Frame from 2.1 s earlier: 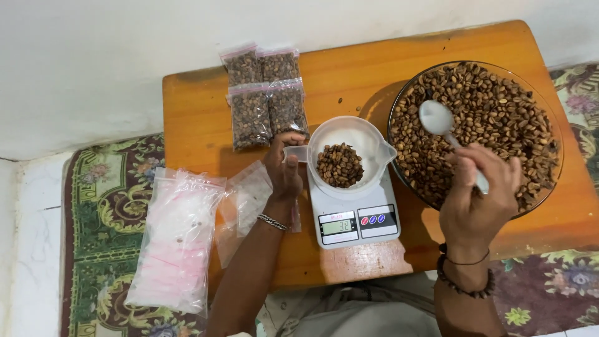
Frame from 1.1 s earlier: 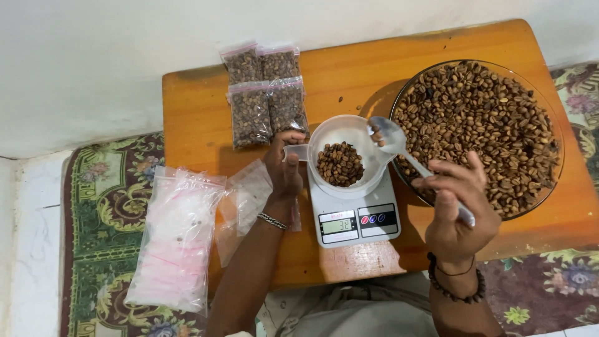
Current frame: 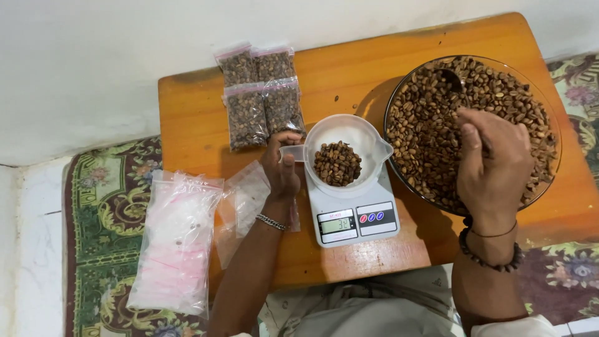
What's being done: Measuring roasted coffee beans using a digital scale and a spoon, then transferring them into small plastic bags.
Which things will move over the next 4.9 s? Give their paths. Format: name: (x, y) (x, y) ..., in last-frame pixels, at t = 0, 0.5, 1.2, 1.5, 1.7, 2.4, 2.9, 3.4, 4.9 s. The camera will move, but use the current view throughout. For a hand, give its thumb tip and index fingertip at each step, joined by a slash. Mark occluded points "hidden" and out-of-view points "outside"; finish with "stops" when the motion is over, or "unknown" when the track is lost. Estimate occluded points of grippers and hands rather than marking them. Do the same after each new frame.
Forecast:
metal spoon: (461, 101) (433, 136) (443, 153) (446, 152) (446, 150) (450, 149) (449, 150) (434, 151) (434, 151)
left hand: (289, 158)/(299, 139) (289, 158)/(299, 140) (287, 159)/(298, 139) (286, 159)/(297, 140) (285, 160)/(297, 139) (285, 159)/(297, 140) (263, 153)/(266, 123) (230, 164)/(234, 132) (217, 131)/(212, 123)
right hand: (465, 123)/(460, 113) (443, 170)/(434, 159) (478, 160)/(464, 162) (479, 163)/(469, 163) (464, 163)/(452, 171) (488, 160)/(474, 158) (476, 163)/(463, 163) (462, 107)/(463, 130) (275, 188)/(271, 188)

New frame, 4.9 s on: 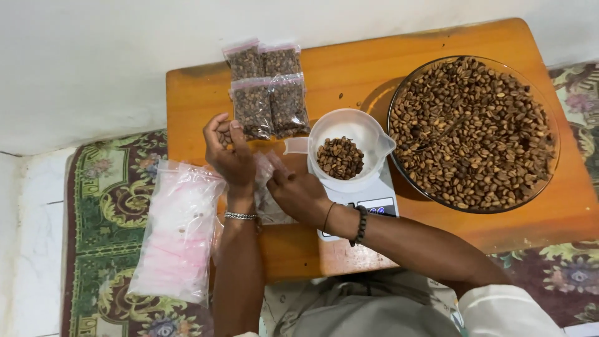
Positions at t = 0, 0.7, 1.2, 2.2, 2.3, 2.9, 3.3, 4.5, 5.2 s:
translucent plastic measuring cup: (347, 147) (347, 147) (347, 147) (347, 147) (347, 147) (347, 147) (347, 147) (380, 100) (399, 70)
small clear zip bag: (271, 183) (321, 169) (363, 123) (326, 92) (329, 92) (352, 114) (357, 122) (350, 141) (366, 137)
left hand: (230, 122)/(226, 115) (219, 123)/(215, 115) (381, 132)/(351, 105) (350, 110)/(334, 84) (352, 109)/(334, 87) (357, 134)/(363, 121) (352, 130)/(347, 128) (338, 158)/(338, 158) (359, 143)/(353, 146)
right hand: (283, 183)/(278, 183) (352, 159)/(336, 151) (373, 104)/(369, 89) (350, 128)/(351, 110) (354, 127)/(350, 116) (372, 113)/(377, 128) (371, 91)/(376, 107) (417, 103)/(409, 55) (445, 87)/(458, 35)

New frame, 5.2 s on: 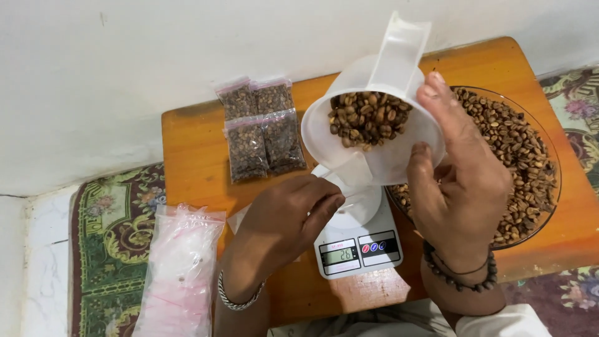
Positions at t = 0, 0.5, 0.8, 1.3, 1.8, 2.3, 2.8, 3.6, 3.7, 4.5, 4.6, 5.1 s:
translucent plastic measuring cup: (374, 122) (367, 110) stops
right hand: (422, 141)/(427, 97) (408, 138)/(413, 103) (410, 136)/(415, 110) (410, 136)/(415, 111) (411, 137)/(417, 112) (409, 140)/(413, 118) (407, 141)/(412, 122) (411, 144)/(416, 124) (412, 146)/(416, 124) (403, 147)/(411, 132) stops

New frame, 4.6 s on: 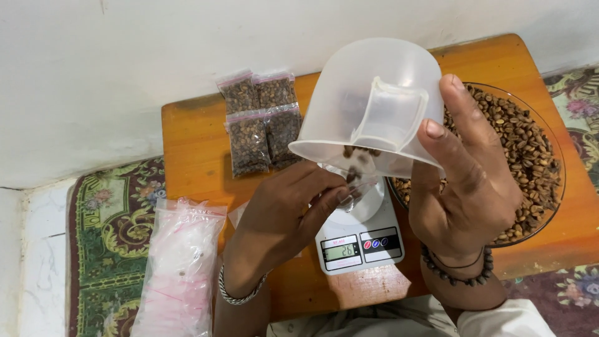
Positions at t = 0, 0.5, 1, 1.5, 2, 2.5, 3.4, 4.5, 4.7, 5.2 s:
translucent plastic measuring cup: (371, 109) (371, 107) (368, 108) (367, 112) (359, 139) (392, 100) (350, 175) stops
small clear zip bag: (348, 192) (348, 190) (347, 190) (347, 191) (338, 188) (328, 184) (322, 184) (326, 171) (335, 191) (353, 180)
left hand: (346, 194)/(344, 191) (344, 194)/(347, 187) (342, 192)/(344, 188) (343, 193)/(342, 191) (321, 202)/(325, 191) (322, 204)/(324, 204) (319, 208)/(318, 204) (320, 198)/(321, 194) (335, 205)/(333, 201) (346, 196)/(342, 177)
right hand: (412, 144)/(420, 129) (411, 143)/(420, 133) (406, 147)/(418, 135) (404, 151)/(413, 143) (373, 181)/(386, 190) (434, 116)/(446, 88) (365, 164)/(362, 134) (346, 222)/(344, 161) (354, 201)/(343, 192) (387, 195)/(374, 173)

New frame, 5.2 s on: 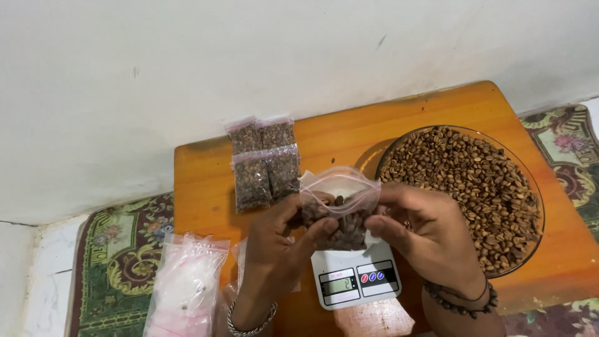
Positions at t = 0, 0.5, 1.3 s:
small clear zip bag: (341, 212) (349, 224) (334, 231)
left hand: (335, 226)/(331, 208) (323, 219)/(328, 210) (342, 232)/(329, 199)
right hand: (371, 225)/(360, 205) (378, 209)/(374, 203) (351, 228)/(353, 219)

